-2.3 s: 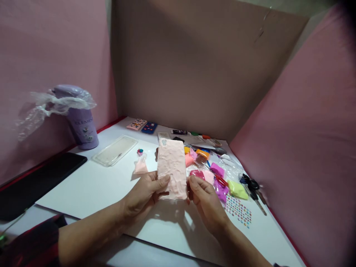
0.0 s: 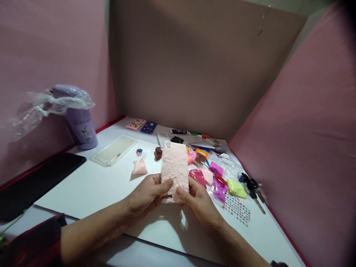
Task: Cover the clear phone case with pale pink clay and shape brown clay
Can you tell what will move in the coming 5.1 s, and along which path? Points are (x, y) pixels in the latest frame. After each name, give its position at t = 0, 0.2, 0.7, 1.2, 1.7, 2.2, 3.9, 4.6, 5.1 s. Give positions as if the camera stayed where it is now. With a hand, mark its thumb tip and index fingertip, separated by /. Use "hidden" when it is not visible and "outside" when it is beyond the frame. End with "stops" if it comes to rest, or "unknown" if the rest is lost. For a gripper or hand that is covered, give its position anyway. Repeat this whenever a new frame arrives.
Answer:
phone case covered in pale pink clay: (175, 172) (177, 172) (181, 177) (180, 179) (181, 177) (182, 179) (176, 183) stops
left hand: (177, 179)/(185, 180) (179, 182)/(187, 181) (181, 188)/(189, 186) (180, 186)/(191, 184) (178, 186)/(189, 183) (179, 182)/(188, 180) (173, 172)/(172, 177) (182, 187)/(184, 184) (183, 193)/(186, 185)
right hand: (178, 186)/(173, 179) (177, 185)/(175, 175) (180, 183)/(179, 173) (187, 177)/(181, 174) stops

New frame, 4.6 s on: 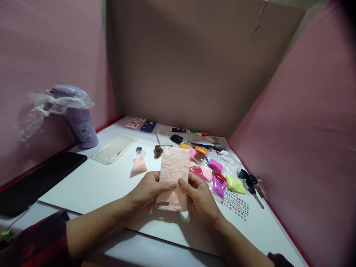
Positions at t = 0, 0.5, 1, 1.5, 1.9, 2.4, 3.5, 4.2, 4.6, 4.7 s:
phone case covered in pale pink clay: (174, 178) (174, 177) (170, 172) (169, 169) (168, 169) (169, 169) (173, 174) stops
left hand: (179, 183)/(182, 180) (180, 188)/(184, 180) (178, 185)/(181, 178) (168, 165)/(176, 171) (164, 163)/(174, 161) (165, 162)/(174, 160) (169, 167)/(180, 169) (168, 165)/(178, 168) (168, 165)/(178, 169) (169, 167)/(179, 172)
right hand: (181, 179)/(179, 178) (180, 179)/(179, 177) (186, 173)/(182, 178) (181, 177)/(180, 186) (186, 173)/(179, 189) (182, 176)/(179, 185) (173, 186)/(173, 174) (173, 186)/(171, 173) stops

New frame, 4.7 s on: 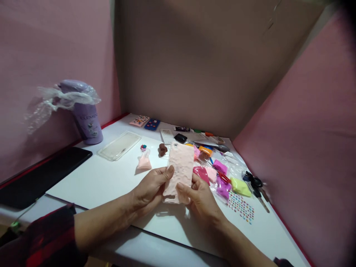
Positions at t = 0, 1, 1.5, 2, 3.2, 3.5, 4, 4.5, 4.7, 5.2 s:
phone case covered in pale pink clay: (179, 174) (187, 168) (183, 170) (185, 170) (181, 172) (183, 171) (185, 170) stops
left hand: (176, 166)/(186, 172) (180, 172)/(178, 178) (188, 184)/(187, 179) (185, 185)/(186, 174) (185, 181)/(182, 166) (183, 181)/(183, 163) (183, 182)/(181, 164) (185, 186)/(179, 162) (183, 182)/(181, 162) (182, 179)/(180, 162)
right hand: (179, 183)/(179, 170) (190, 174)/(187, 166) (187, 176)/(183, 169) (191, 174)/(185, 171) (187, 178)/(181, 171) (190, 174)/(185, 171) (191, 174)/(186, 170) (192, 173)/(186, 168) stops

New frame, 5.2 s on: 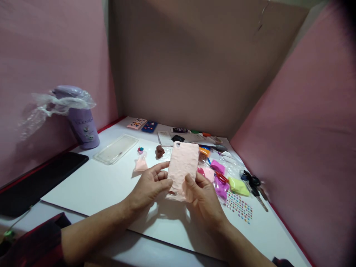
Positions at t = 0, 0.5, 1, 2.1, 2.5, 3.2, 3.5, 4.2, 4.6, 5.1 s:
left hand: (178, 180)/(176, 163) (176, 178)/(176, 162) (175, 176)/(174, 162) (174, 173)/(172, 161) (175, 175)/(174, 162) (174, 173)/(172, 162) (175, 178)/(172, 163) (175, 179)/(172, 166) (175, 176)/(173, 166) (178, 183)/(176, 167)
right hand: (187, 173)/(183, 168) (188, 175)/(182, 169) (188, 175)/(182, 170) (186, 175)/(182, 169) (184, 177)/(180, 170) (184, 177)/(180, 170) (183, 178)/(179, 171) (182, 179)/(178, 172) (183, 178)/(179, 171) (187, 175)/(182, 170)

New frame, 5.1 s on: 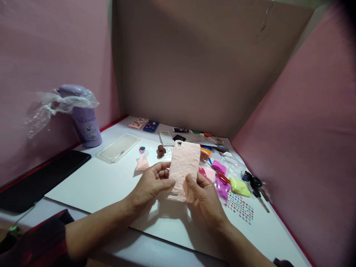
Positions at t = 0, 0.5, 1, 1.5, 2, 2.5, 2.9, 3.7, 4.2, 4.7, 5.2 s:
left hand: (180, 182)/(177, 167) (179, 179)/(177, 165) (178, 180)/(178, 165) (179, 182)/(179, 166) (181, 184)/(180, 169) (184, 186)/(180, 167) (180, 179)/(177, 166) (178, 185)/(179, 165) (179, 184)/(179, 164) (180, 180)/(177, 165) (175, 171)/(173, 163)

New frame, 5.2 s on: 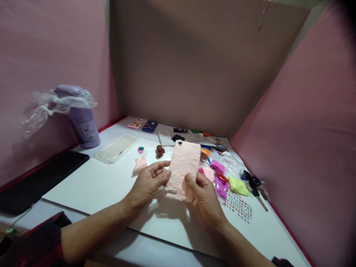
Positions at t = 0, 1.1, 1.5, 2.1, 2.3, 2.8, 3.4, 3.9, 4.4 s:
left hand: (173, 171)/(172, 163) (181, 191)/(182, 180) (179, 186)/(177, 180) (181, 183)/(177, 169) (179, 180)/(177, 168) (181, 183)/(175, 166) (181, 186)/(176, 166) (178, 183)/(176, 165) (176, 182)/(177, 164)

